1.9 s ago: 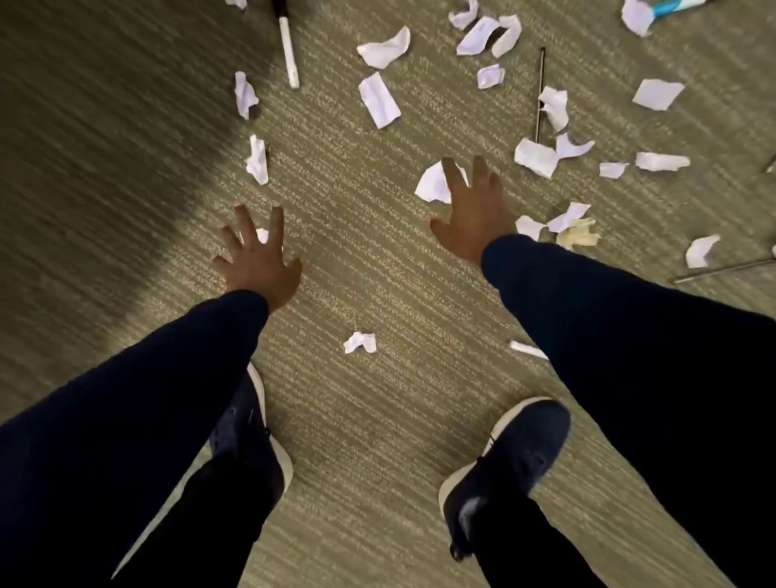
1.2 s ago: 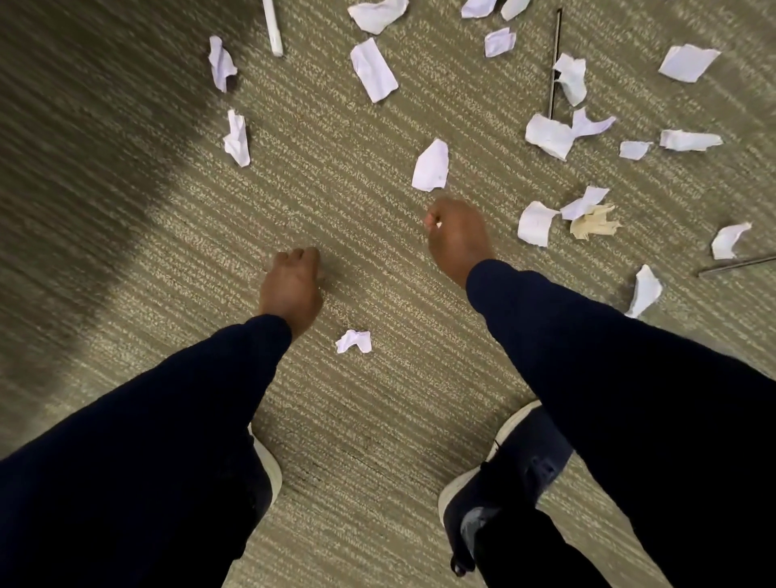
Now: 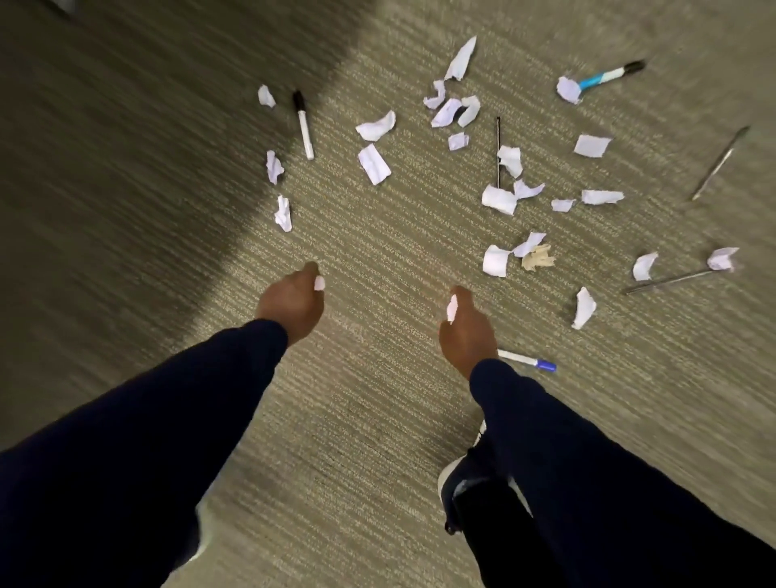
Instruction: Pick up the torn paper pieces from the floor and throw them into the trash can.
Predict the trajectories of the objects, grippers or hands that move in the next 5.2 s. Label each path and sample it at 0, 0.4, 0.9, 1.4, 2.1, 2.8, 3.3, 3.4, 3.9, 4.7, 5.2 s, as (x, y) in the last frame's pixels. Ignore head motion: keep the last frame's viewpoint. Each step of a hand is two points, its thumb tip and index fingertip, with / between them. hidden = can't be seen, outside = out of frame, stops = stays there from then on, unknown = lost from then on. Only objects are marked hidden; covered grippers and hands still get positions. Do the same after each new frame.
narrow crumpled paper scrap: (284, 213) (284, 213) (228, 257) (164, 308) outside hidden hidden hidden hidden hidden hidden
curled white paper scrap: (496, 261) (496, 261) (488, 257) (269, 305) outside hidden hidden hidden hidden hidden hidden
left hand: (315, 285)/(310, 286) (288, 242)/(304, 206) (275, 240)/(276, 233) (155, 313)/(162, 301) outside outside outside outside (204, 259)/(230, 258) (498, 267)/(484, 245) (539, 278)/(559, 245)
right hand: (449, 323)/(452, 291) (492, 279)/(500, 242) (493, 268)/(500, 264) (266, 304)/(264, 318) outside outside outside outside (256, 281)/(295, 254) (532, 316)/(576, 300) (585, 318)/(584, 300)

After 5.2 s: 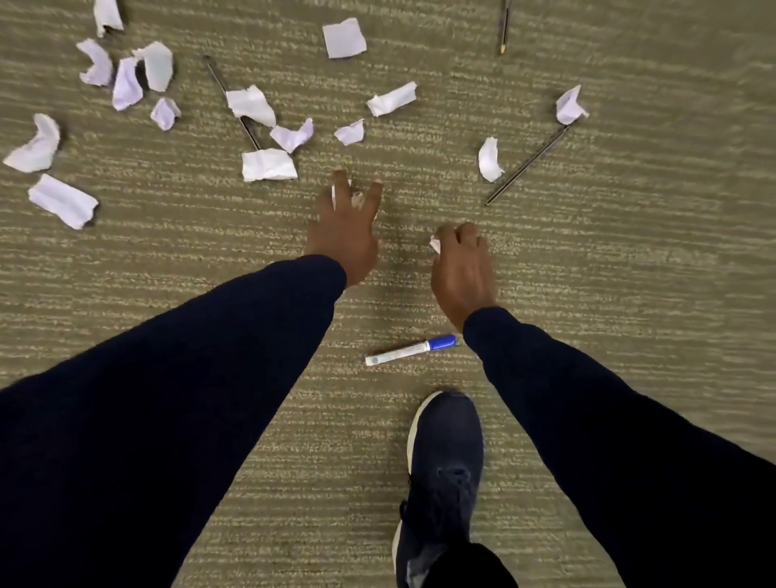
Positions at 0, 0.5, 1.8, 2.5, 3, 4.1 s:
pointed white paper scrap: (435, 245) (474, 168) hidden hidden hidden hidden
curved white paper scrap: (490, 159) (496, 133) hidden hidden hidden hidden
wide white paper scrap: (268, 165) (268, 165) (276, 168) (138, 270) outside outside
left hand: (372, 238)/(373, 182) (360, 212)/(365, 199) (265, 182)/(248, 154) (152, 268)/(140, 289) outside outside
right hand: (454, 258)/(443, 236) (488, 170)/(481, 158) (305, 154)/(294, 140) (202, 261)/(214, 260) outside outside

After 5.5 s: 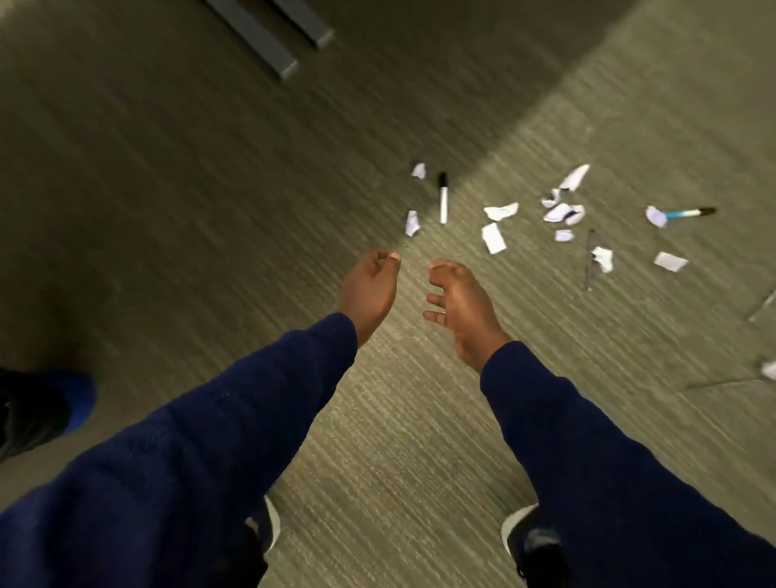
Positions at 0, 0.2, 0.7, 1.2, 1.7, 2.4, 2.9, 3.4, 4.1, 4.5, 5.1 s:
creased white paper scrap: (603, 258) (603, 258) (603, 258) (603, 258) (603, 258) (603, 258) (594, 254) (643, 217) hidden hidden hidden
rounded lilac paper scrap: (656, 216) (656, 216) (656, 216) (656, 216) (656, 216) (656, 216) (656, 216) (656, 216) (626, 209) hidden hidden
off-white paper scrap: (576, 215) (576, 215) (576, 215) (576, 215) (576, 215) (576, 215) (576, 215) (574, 219) (549, 216) (542, 196) (552, 197)
long pointed paper scrap: (575, 177) (575, 177) (575, 177) (575, 177) (575, 177) (575, 177) (575, 177) (575, 177) (575, 177) (575, 177) (608, 198)
left hand: (394, 254)/(400, 263) (548, 264)/(535, 261) outside/(771, 332) (719, 323)/(707, 303) (660, 278)/(682, 273) (612, 266)/(603, 264) (563, 244)/(574, 204) (566, 220)/(567, 215) (546, 221)/(543, 221) (537, 196)/(539, 195) (545, 198)/(546, 199)
right hand: (431, 267)/(427, 265) (578, 281)/(568, 276) outside outside (764, 368)/(762, 353) (673, 278)/(672, 292) (604, 263)/(599, 241) (646, 213)/(650, 211) (622, 209)/(629, 206) (573, 197)/(560, 171) (607, 192)/(607, 193)

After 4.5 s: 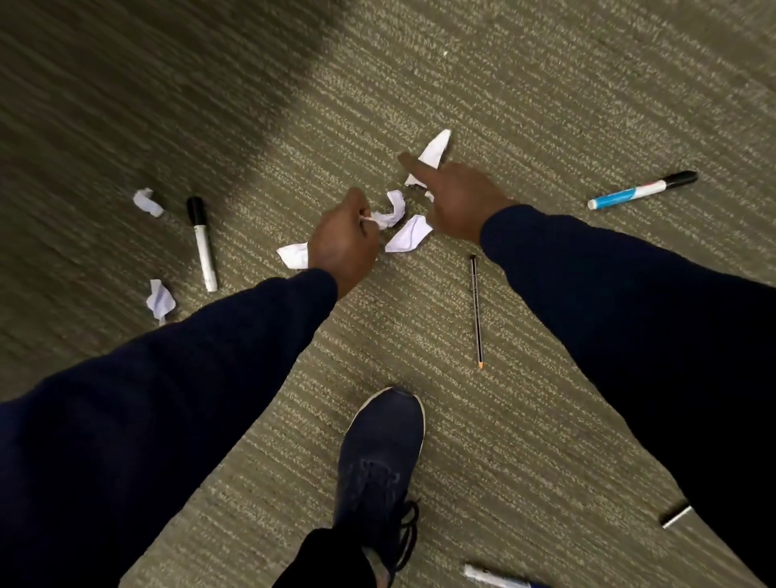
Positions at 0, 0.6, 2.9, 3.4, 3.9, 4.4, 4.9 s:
off-white paper scrap: (370, 218) (351, 243) hidden hidden hidden hidden hidden
long pointed paper scrap: (430, 155) (473, 221) outside hidden hidden hidden hidden
left hand: (361, 220)/(363, 218) (338, 247)/(340, 250) outside outside outside outside (259, 399)/(263, 351)
right hand: (436, 204)/(405, 155) (466, 211)/(472, 210) outside outside outside outside (308, 387)/(346, 352)

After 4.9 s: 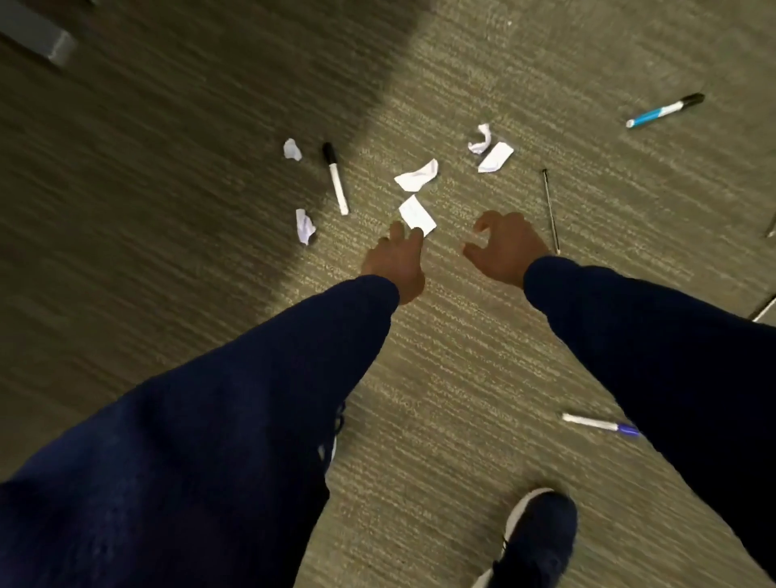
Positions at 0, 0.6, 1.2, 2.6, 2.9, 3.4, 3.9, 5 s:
rectangular paper scrap: (417, 215) (421, 248) hidden hidden hidden hidden hidden hidden
crescent white paper scrap: (417, 177) (417, 177) (427, 168) (318, 224) (289, 228) (74, 178) outside outside
oblong lilac paper scrap: (496, 158) (490, 146) hidden (290, 182) (266, 158) (70, 140) outside outside
wrinkled lilac paper scrap: (304, 225) (304, 225) hidden hidden hidden (117, 232) outside hidden
left hand: (413, 272)/(411, 238) (404, 243)/(418, 233) (408, 186)/(416, 158) (313, 232)/(314, 212) (286, 232)/(288, 217) (104, 190)/(83, 194) outside outside
right hand: (462, 245)/(479, 226) (480, 183)/(476, 157) (491, 161)/(476, 119) (287, 148)/(283, 134) (275, 147)/(285, 151) (175, 94)/(171, 144) outside outside

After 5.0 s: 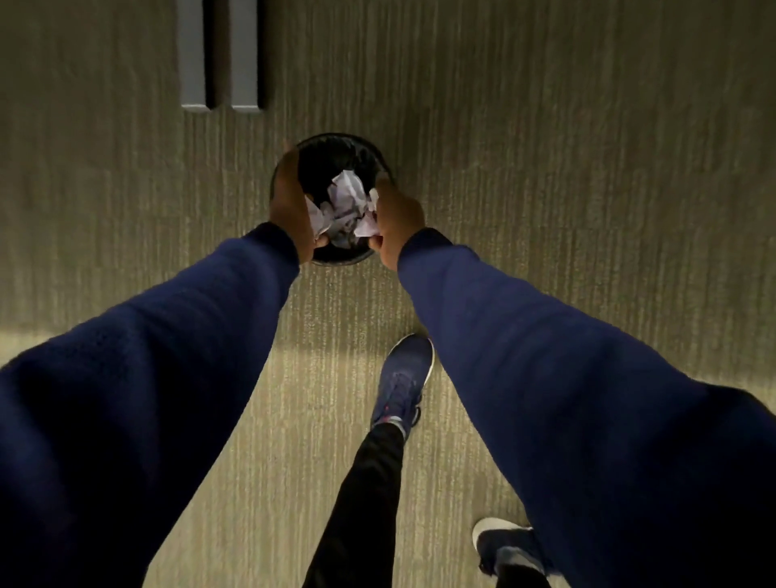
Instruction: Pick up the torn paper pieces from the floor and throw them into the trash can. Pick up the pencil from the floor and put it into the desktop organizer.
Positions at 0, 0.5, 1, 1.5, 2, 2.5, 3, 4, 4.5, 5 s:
left hand: (301, 150)/(335, 170) (319, 139)/(354, 183) (591, 252)/(557, 275) outside outside outside outside outside outside outside
right hand: (380, 179)/(369, 200) (424, 157)/(377, 179) (715, 329)/(622, 325) outside outside outside outside outside outside outside

